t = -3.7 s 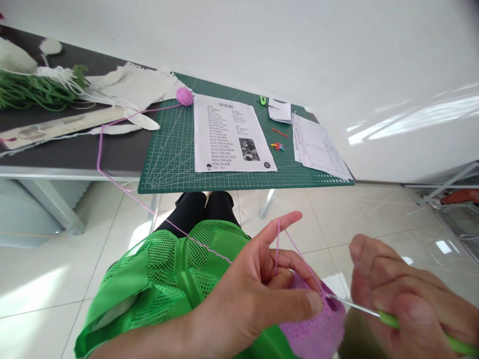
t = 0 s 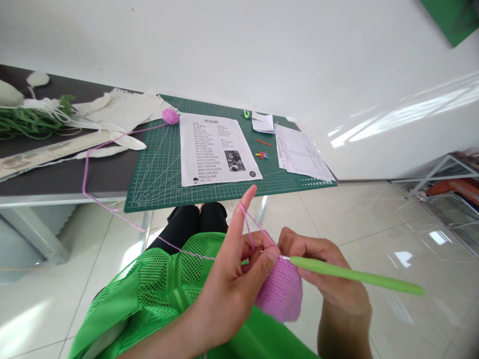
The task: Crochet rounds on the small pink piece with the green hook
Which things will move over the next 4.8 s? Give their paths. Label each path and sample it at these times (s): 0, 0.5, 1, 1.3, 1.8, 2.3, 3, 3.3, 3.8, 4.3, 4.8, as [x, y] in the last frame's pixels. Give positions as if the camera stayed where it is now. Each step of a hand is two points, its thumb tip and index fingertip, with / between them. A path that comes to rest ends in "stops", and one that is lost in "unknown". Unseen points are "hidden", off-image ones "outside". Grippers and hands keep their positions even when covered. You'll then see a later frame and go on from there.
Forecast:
pink crochet piece: [281, 289] [283, 287] [283, 278] [276, 267] [280, 263] [277, 277] [266, 299] [262, 303] [261, 301] [263, 324] outside
green crochet hook: [350, 274] [335, 264] [334, 273] [323, 277] [326, 294] [328, 284] [316, 267] [317, 275] [318, 291] [324, 314] outside
left hand: [276, 242]/[248, 187] [267, 234]/[243, 186] [268, 259]/[238, 198] [270, 274]/[259, 231] [270, 285]/[264, 262] [251, 255]/[218, 198] [243, 240]/[223, 191] [244, 245]/[224, 194] [252, 255]/[226, 201] [250, 265]/[219, 195] [253, 321]/[214, 210]
right hand: [297, 271]/[295, 278] [309, 267]/[303, 278] [307, 273]/[298, 268] [287, 304]/[259, 228] [275, 310]/[263, 233] [287, 312]/[265, 237] [299, 316]/[277, 273] [296, 309]/[267, 277] [280, 282]/[266, 284] [288, 310]/[279, 311] outside/[274, 356]

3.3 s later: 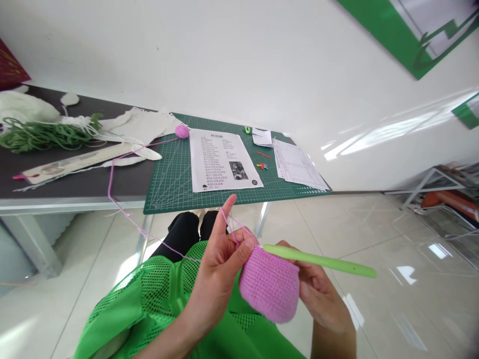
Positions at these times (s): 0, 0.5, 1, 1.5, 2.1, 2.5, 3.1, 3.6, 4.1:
pink crochet piece: [270, 284] [270, 283] [272, 299] [272, 341] outside outside outside outside outside
green crochet hook: [314, 259] [316, 274] [322, 292] [337, 340] outside outside outside outside hidden
left hand: [254, 236]/[234, 197] [261, 243]/[238, 201] [261, 249]/[232, 195] [267, 285]/[233, 204] [269, 326]/[239, 226] outside/[254, 273] outside/[267, 261] outside/[265, 243] outside/[260, 234]
right hand: [299, 288]/[274, 265] [284, 269]/[273, 271] [292, 290]/[285, 294] [293, 330]/[282, 327] outside/[272, 341] outside outside [311, 345]/outside unknown

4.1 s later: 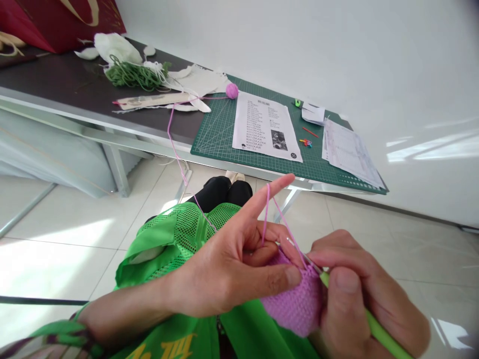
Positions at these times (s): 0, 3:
pink crochet piece: [295, 298] [278, 254]
left hand: [316, 286]/[299, 176] [298, 224]/[280, 166]

